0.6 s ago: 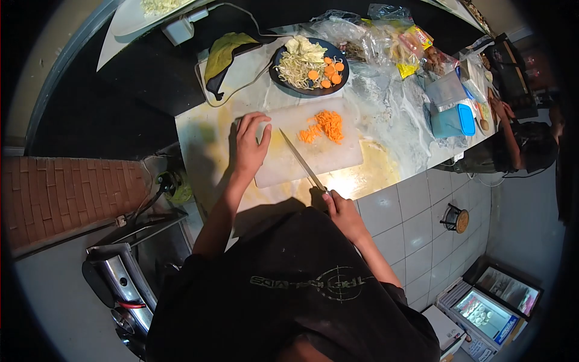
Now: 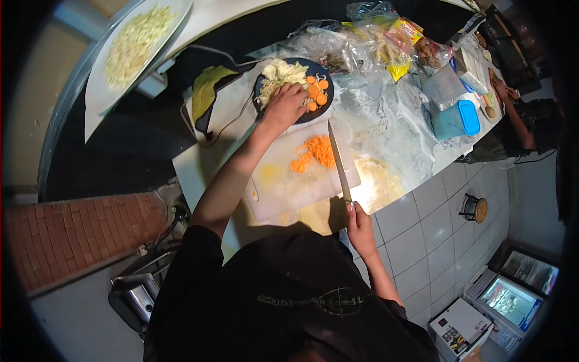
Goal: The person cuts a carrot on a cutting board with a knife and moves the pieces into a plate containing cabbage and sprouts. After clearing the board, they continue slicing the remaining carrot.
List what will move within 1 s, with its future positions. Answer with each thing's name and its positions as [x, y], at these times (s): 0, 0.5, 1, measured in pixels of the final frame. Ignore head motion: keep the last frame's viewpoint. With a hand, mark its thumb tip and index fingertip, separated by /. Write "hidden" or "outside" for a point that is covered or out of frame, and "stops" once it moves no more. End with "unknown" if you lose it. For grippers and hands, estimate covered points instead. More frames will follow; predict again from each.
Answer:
long kitchen knife: [341, 172] [343, 160] [345, 159]
left hand: [308, 105]/[308, 93] [310, 87]/[309, 82] [302, 95]/[300, 91]
right hand: [348, 204]/[349, 210] [350, 190]/[348, 200] [352, 190]/[350, 198]

